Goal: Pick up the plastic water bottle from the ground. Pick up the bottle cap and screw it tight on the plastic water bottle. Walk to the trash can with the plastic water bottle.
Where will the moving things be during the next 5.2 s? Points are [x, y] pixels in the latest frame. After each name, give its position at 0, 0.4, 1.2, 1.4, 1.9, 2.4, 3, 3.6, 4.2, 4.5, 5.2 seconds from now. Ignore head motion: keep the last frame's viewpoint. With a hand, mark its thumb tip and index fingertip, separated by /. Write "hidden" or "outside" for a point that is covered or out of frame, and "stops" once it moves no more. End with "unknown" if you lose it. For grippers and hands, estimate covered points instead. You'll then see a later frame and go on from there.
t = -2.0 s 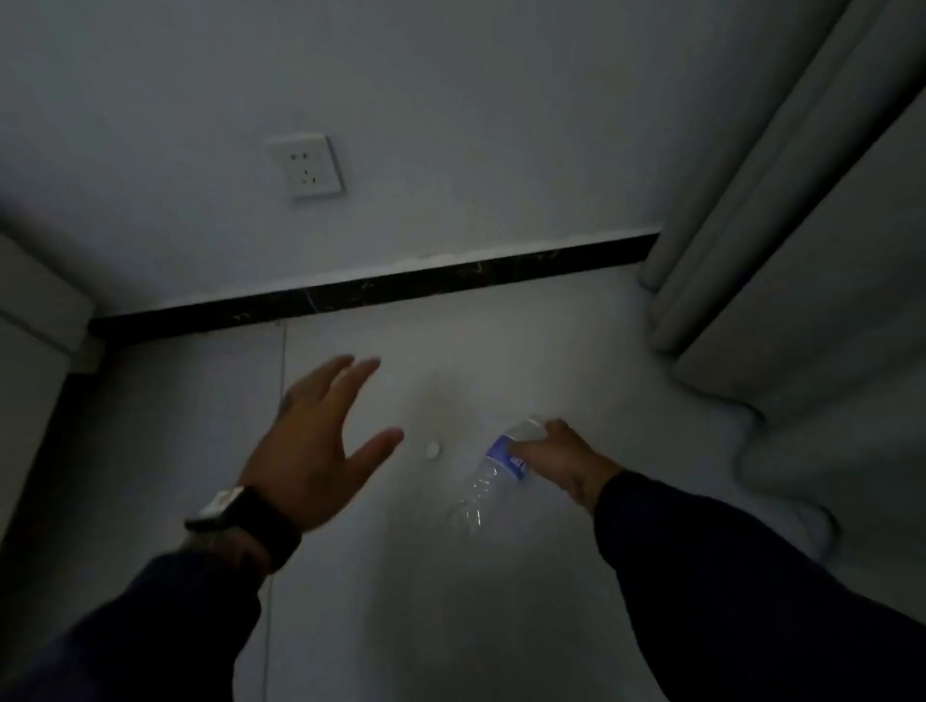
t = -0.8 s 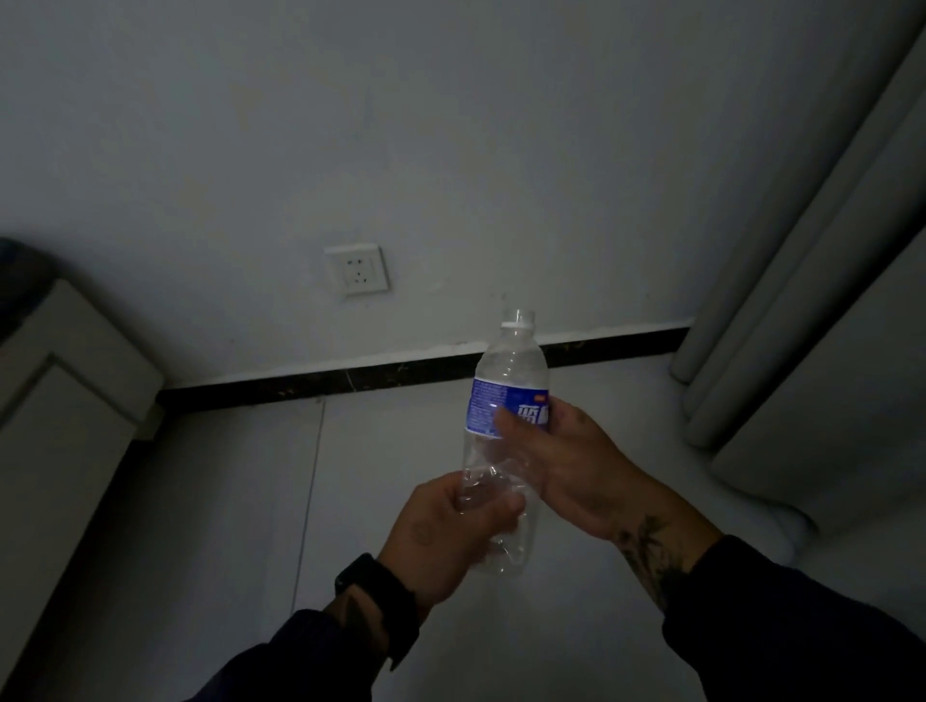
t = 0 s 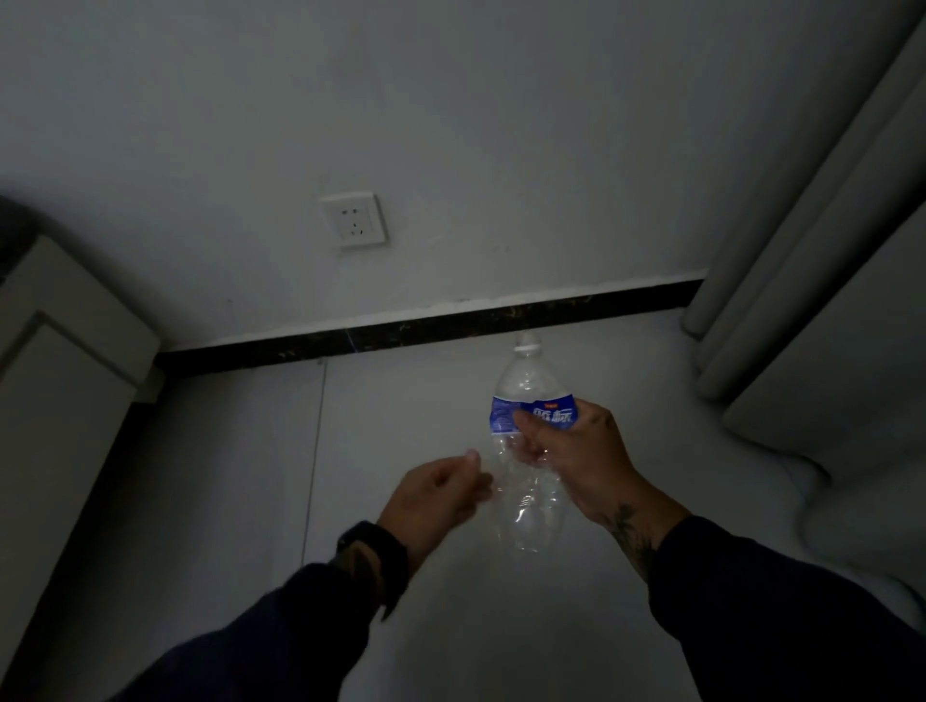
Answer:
clear plastic bottle with blue label: [531, 446] [574, 483] [581, 502] [581, 497] [547, 470] [541, 437] [544, 457] [541, 408] [566, 363] outside hidden
white bottle cap: [462, 491] [462, 491] [462, 476] [469, 484] [451, 377] [448, 386] [445, 409] [439, 371] [479, 261] hidden hidden
left hand: [480, 454]/[495, 477] [451, 480]/[430, 443] [466, 512]/[470, 498] [468, 497]/[469, 482] [462, 390]/[467, 357] [460, 398]/[460, 372] [462, 435]/[471, 392] [448, 386]/[458, 355] [466, 320]/[455, 221] outside unknown
right hand: [514, 417]/[518, 414] [559, 458]/[563, 453] [563, 478]/[568, 466] [562, 473]/[568, 460] [521, 448]/[529, 442] [513, 439]/[539, 454] [513, 460]/[524, 459] [515, 411]/[533, 413] [532, 361]/[549, 354] outside unknown

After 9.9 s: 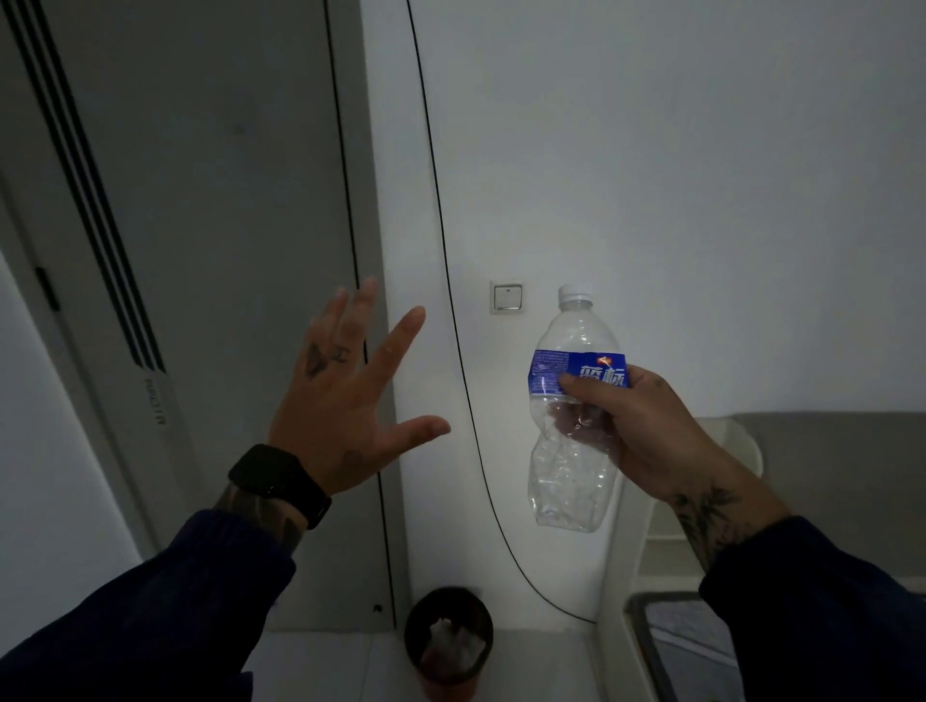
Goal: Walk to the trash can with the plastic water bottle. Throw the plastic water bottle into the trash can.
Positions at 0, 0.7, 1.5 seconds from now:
clear plastic bottle with blue label: [574, 410] [504, 411] [467, 631]
white bottle cap: [576, 294] [502, 355] [476, 592]
left hand: [446, 418]/[414, 306] [446, 421]/[427, 368] [445, 646]/[435, 606]
right hand: [563, 383]/[558, 375] [496, 400]/[495, 395] [469, 627]/[468, 621]

